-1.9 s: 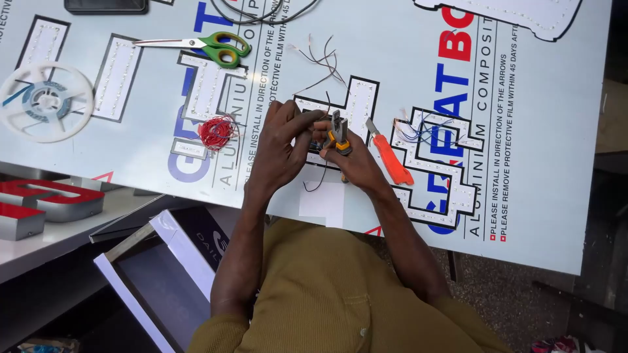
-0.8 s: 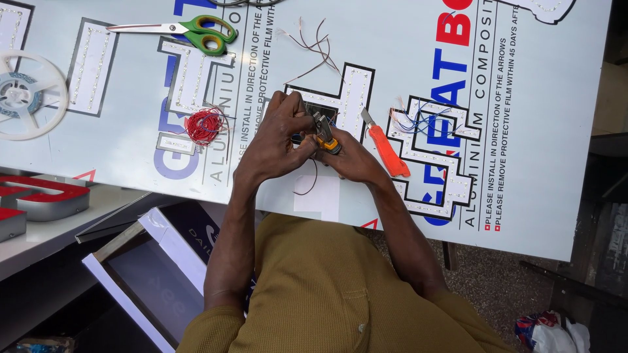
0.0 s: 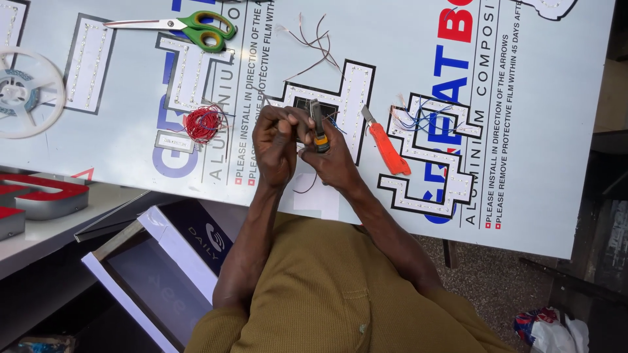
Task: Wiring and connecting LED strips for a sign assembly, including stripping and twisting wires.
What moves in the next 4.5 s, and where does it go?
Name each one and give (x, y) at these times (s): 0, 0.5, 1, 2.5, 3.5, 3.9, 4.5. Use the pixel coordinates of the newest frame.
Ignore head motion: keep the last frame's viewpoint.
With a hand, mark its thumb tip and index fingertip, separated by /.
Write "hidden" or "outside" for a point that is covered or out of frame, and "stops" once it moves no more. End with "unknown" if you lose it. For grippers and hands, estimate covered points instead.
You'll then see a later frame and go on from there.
orange-handled pliers: (320, 135) (332, 134) (367, 147) (355, 172) (348, 148) (359, 137) (343, 138)
short brown wire: (275, 101) (266, 85) (307, 41) hidden hidden hidden hidden
short brown wire: (312, 183) (312, 183) (312, 183) (335, 162) (314, 136) (308, 119) (309, 46)
left hand: (285, 118)/(295, 123) (263, 76)/(275, 78) (306, 44)/(289, 17) (330, 149)/(331, 147) (303, 140)/(306, 120) (291, 124)/(296, 122) (322, 55)/(309, 35)
right hand: (303, 153)/(303, 137) (311, 132)/(317, 128) (344, 146)/(356, 137) (334, 173)/(331, 165) (330, 154)/(324, 146) (338, 140)/(335, 131) (326, 136)/(324, 133)

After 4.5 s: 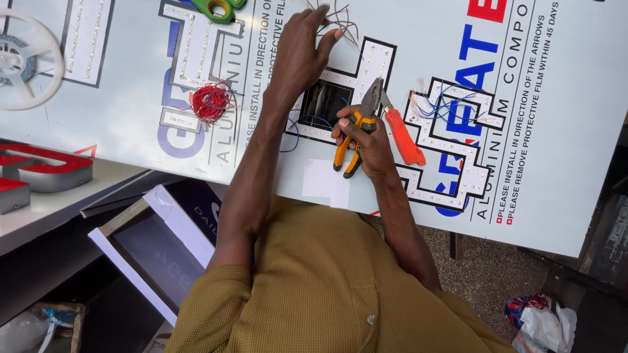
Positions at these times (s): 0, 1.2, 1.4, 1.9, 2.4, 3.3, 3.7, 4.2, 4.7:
orange-handled pliers: (359, 125) (322, 120) (330, 116) (476, 116) (357, 129) (383, 112) (378, 115) (365, 129) (404, 128)
short blue wire: (295, 135) (301, 134) (306, 134) (327, 137) (319, 137) (310, 122) (321, 124) (345, 112) (343, 137)
left hand: (342, 30)/(328, 7) (295, 109)/(298, 98) (303, 109)/(303, 109) (308, 103)/(315, 100) (326, 136)/(328, 107) (290, 137)/(296, 128) (304, 154)/(310, 139) (277, 104)/(278, 104) (294, 101)/(295, 99)
right hand: (341, 121)/(339, 118) (339, 133)/(332, 117) (342, 130)/(336, 112) (465, 122)/(474, 112) (338, 131)/(339, 125) (360, 103)/(375, 100) (358, 107)/(368, 103) (342, 133)/(351, 122) (380, 126)/(386, 104)

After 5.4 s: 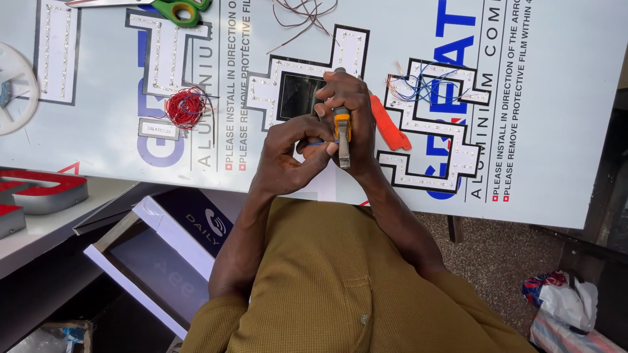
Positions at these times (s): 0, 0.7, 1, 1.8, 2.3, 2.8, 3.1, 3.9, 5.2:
orange-handled pliers: (341, 126) (331, 115) (312, 115) (339, 111) (311, 123) (297, 103) (298, 103) (291, 123) (340, 128)
short blue wire: (316, 143) (312, 107) (272, 145) (196, 57) (267, 86) (272, 96) (274, 96) (281, 117) (266, 46)
left hand: (339, 145)/(339, 140) (312, 115)/(318, 110) (286, 108)/(294, 98) (220, 71)/(237, 64) (259, 87)/(271, 78) (276, 103)/(278, 108) (277, 108)/(274, 112) (276, 120)/(288, 118) (259, 66)/(272, 57)
right hand: (319, 109)/(327, 107) (314, 110)/(325, 106) (290, 124)/(289, 110) (322, 101)/(322, 86) (293, 137)/(283, 103) (280, 113)/(272, 91) (280, 115)/(274, 96) (269, 129)/(272, 124) (316, 124)/(313, 116)

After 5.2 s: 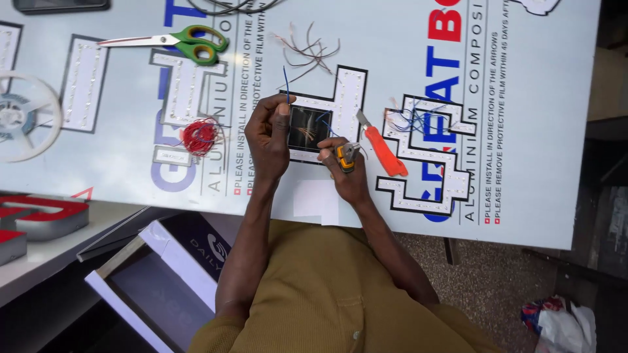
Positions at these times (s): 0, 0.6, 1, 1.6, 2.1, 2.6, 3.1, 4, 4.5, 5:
orange-handled pliers: (345, 156) (405, 169) (363, 158) (263, 126) (271, 131) (382, 120) (475, 127) (402, 140) (416, 144) (429, 163)
orange utility knife: (382, 147) (382, 147) (382, 147) (382, 147) (382, 147) (382, 147) (382, 147) (386, 128) (396, 132) (398, 141)
short blue wire: (286, 86) (438, 116) hidden hidden hidden hidden hidden hidden hidden hidden
short blue wire: hidden hidden hidden (219, 131) (230, 130) (320, 133) (434, 110) hidden hidden hidden
small blue wire scraps: (329, 128) (329, 128) (329, 128) (329, 128) (329, 128) (329, 128) (329, 128) (360, 147) (366, 149) (351, 159)
left hand: (279, 103)/(290, 95) (427, 120)/(429, 87) (287, 128)/(287, 117) (197, 123)/(200, 121) (213, 125)/(220, 121) (293, 149)/(298, 150) (313, 123)/(316, 122) (368, 148)/(367, 124) (376, 157)/(374, 126) (353, 158)/(342, 122)
right hand: (324, 152)/(321, 145) (390, 159)/(386, 160) (344, 154)/(342, 148) (243, 131)/(245, 132) (242, 136)/(241, 127) (367, 108)/(365, 112) (458, 113)/(458, 107) (395, 149)/(408, 135) (408, 150)/(422, 139) (410, 155)/(413, 157)

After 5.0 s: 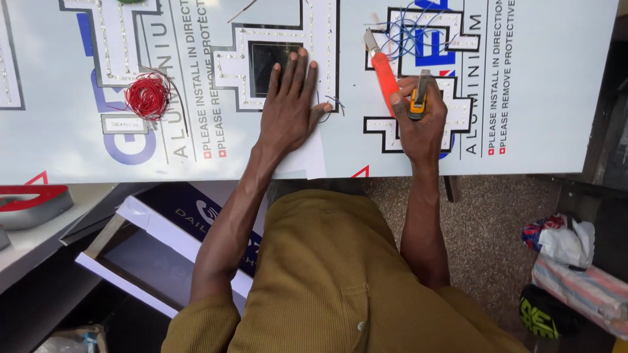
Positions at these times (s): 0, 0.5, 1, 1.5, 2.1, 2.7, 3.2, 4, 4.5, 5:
orange-handled pliers: (419, 100) (429, 123) (427, 134) (391, 138) (270, 118) (249, 130) (262, 132) stops
left hand: (332, 105)/(315, 61) (387, 116)/(381, 87) (371, 140)/(342, 113) (259, 194)/(220, 203) (190, 104)/(174, 103) (180, 96)/(180, 97) (150, 106)/(147, 99) (140, 130)/(149, 120) (141, 77)/(148, 71) (147, 91)/(130, 67)
right hand: (396, 94)/(400, 95) (428, 149)/(426, 141) (429, 171)/(427, 160) (388, 185)/(386, 174) (249, 146)/(251, 122) (210, 120)/(202, 100) (213, 106)/(210, 81) (302, 79)/(300, 81) (288, 2)/outside (243, 85)/(236, 72)

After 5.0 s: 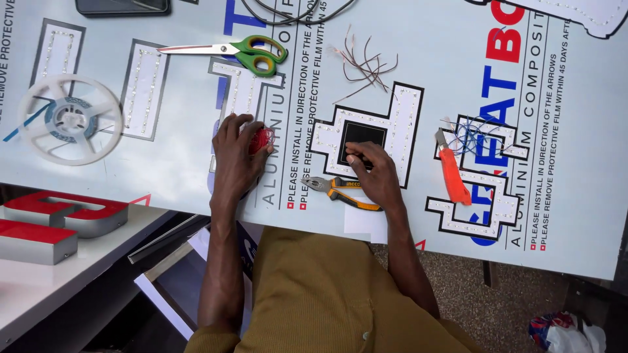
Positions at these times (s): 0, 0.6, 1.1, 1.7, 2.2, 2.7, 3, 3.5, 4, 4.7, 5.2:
long black cable: (294, 18) (294, 18) outside outside (294, 4) outside outside outside outside outside outside
silver foil pouch: hidden outside outside outside outside outside outside (100, 51) stops
left hand: (271, 145)/(263, 125) (305, 64)/(309, 44) (321, 71)/(319, 57) (259, 38)/(290, 17) (311, 150)/(326, 145) (238, 48)/(213, 15) (139, 22)/(146, 21) (241, 79)/(248, 71) outside (336, 28)/(333, 33) (509, 134)/(522, 102)
right hand: (349, 155)/(345, 143) (310, 70)/(298, 57) (340, 19)/(337, 18) (355, 139)/(342, 140) (328, 103)/(318, 108) (295, 97)/(275, 91) (292, 105)/(272, 100) (298, 72)/(283, 75) (289, 32)/(284, 45) (312, 38)/(305, 54) (417, 119)/(407, 114)

